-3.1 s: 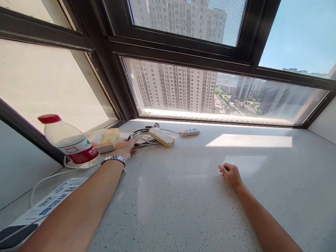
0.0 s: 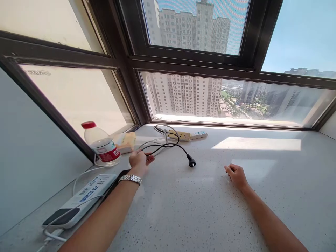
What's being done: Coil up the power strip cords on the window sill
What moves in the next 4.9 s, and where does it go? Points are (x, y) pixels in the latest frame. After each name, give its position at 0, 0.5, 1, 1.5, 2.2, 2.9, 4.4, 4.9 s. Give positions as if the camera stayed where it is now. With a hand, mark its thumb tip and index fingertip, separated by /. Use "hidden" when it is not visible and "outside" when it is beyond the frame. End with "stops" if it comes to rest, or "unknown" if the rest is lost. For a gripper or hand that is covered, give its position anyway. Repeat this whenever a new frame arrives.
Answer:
yellow power strip with black cord: (178, 136) (181, 134) (180, 134) (180, 134) (180, 149) (194, 147) (189, 153) (187, 159)
left hand: (146, 152)/(145, 150) (157, 135)/(156, 138) (156, 121)/(157, 121) (176, 103)/(181, 104) (191, 127)/(192, 129) (157, 109)/(157, 113) unknown
right hand: (225, 165)/(228, 175) (224, 165)/(228, 175) (224, 165)/(227, 173) (203, 170)/(209, 153) (188, 142)/(184, 141) (225, 145)/(225, 149) (204, 173)/(205, 182) (204, 174)/(203, 178)

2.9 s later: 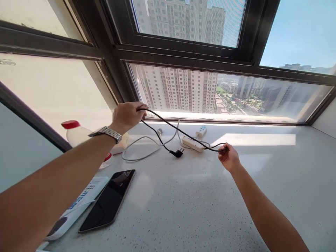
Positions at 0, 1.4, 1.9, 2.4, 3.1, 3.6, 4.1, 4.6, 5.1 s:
yellow power strip with black cord: (192, 145) (188, 151) (185, 158) (186, 151) (186, 151) (188, 152) (190, 151) (203, 160) (215, 159)
small white power strip with grey cord: (202, 132) (202, 132) (202, 132) (202, 132) (202, 132) (202, 132) (202, 132) (196, 129) (184, 128)
right hand: (224, 142)/(224, 146) (203, 171)/(204, 180) (203, 172)/(202, 176) (203, 172)/(202, 175) (202, 170)/(203, 175) (205, 179)/(205, 177) (214, 173)/(216, 173) (245, 172)/(247, 173) (248, 153)/(249, 157)

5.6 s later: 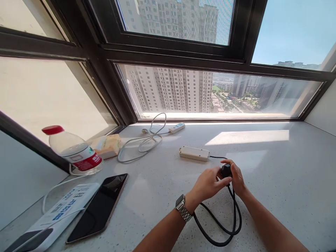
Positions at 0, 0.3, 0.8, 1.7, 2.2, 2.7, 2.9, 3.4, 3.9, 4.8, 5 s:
yellow power strip with black cord: (195, 153) (195, 154) (245, 153) (243, 151) (245, 151) (245, 151) (245, 151) (239, 161) (232, 165) stops
left hand: (232, 179)/(225, 178) (231, 168)/(228, 169) (178, 130)/(177, 133) (161, 130)/(158, 136) (229, 173)/(217, 176) (227, 171)/(224, 173) (225, 164)/(221, 169) unknown
right hand: (233, 163)/(222, 164) (239, 158)/(227, 158) (278, 156)/(287, 158) (223, 175)/(232, 176) (230, 170)/(228, 179) (227, 163)/(225, 161) (225, 169)/(219, 167) (213, 175)/(221, 180) (209, 180)/(206, 180) (239, 168)/(234, 158) (237, 168)/(233, 159)

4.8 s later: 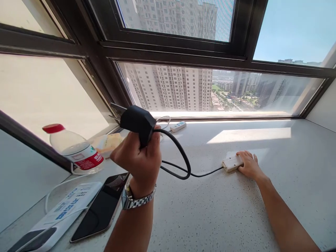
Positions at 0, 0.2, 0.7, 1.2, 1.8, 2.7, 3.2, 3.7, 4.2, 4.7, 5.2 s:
yellow power strip with black cord: (235, 163) (235, 163) (242, 160) (237, 156) (222, 172) (225, 181) (232, 173) (226, 182) stops
left hand: (159, 128)/(154, 134) (166, 129)/(160, 141) (188, 140)/(180, 147) (223, 162)/(211, 167) (217, 148)/(216, 155) (220, 154)/(222, 165) (206, 152)/(213, 155) (184, 157)/(191, 167) (184, 157)/(182, 174) (187, 157)/(184, 173) (187, 156)/(186, 172)
right hand: (241, 166)/(236, 156) (240, 166)/(235, 156) (239, 157)/(248, 152) (231, 162)/(239, 153) (221, 167)/(221, 169) (226, 165)/(217, 169) (234, 159)/(225, 160) (223, 168)/(216, 173) (222, 164)/(219, 169) (222, 163)/(216, 172) (222, 164)/(217, 172)

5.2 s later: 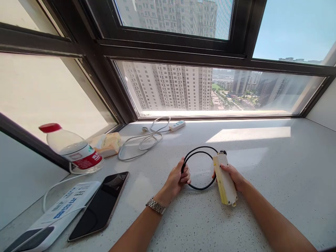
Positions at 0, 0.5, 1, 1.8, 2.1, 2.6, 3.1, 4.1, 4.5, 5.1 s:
left hand: (185, 155)/(184, 171) (188, 157)/(187, 172) (187, 156)/(191, 170) (189, 160)/(191, 170) (194, 163)/(194, 165) (194, 163)/(194, 162) (197, 170)/(194, 160) (197, 169)/(194, 159) (197, 169)/(195, 159) (193, 164)/(194, 158)
right hand: (220, 163)/(215, 171) (221, 162)/(215, 170) (218, 164)/(218, 169) (220, 164)/(218, 169) (218, 164)/(217, 167) (220, 168)/(214, 170) (222, 164)/(219, 162) (220, 167)/(215, 166) (221, 168)/(214, 168) (221, 166)/(218, 165)

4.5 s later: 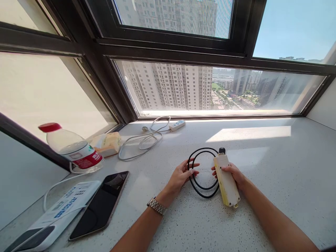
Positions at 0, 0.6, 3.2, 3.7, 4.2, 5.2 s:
yellow power strip with black cord: (226, 181) (227, 179) (303, 165) (315, 165) stops
small white power strip with grey cord: (177, 125) (177, 125) (177, 125) (179, 124) (184, 124) (193, 127)
left hand: (197, 169)/(195, 159) (193, 163)/(194, 158) (167, 145)/(163, 143) (158, 139)/(157, 142) (150, 150)/(149, 153) (195, 154)/(194, 166)
right hand: (221, 167)/(215, 167) (222, 166)/(218, 165) (303, 152)/(302, 160) (230, 167)/(239, 176) (229, 168)/(237, 178) (201, 190)/(195, 178)

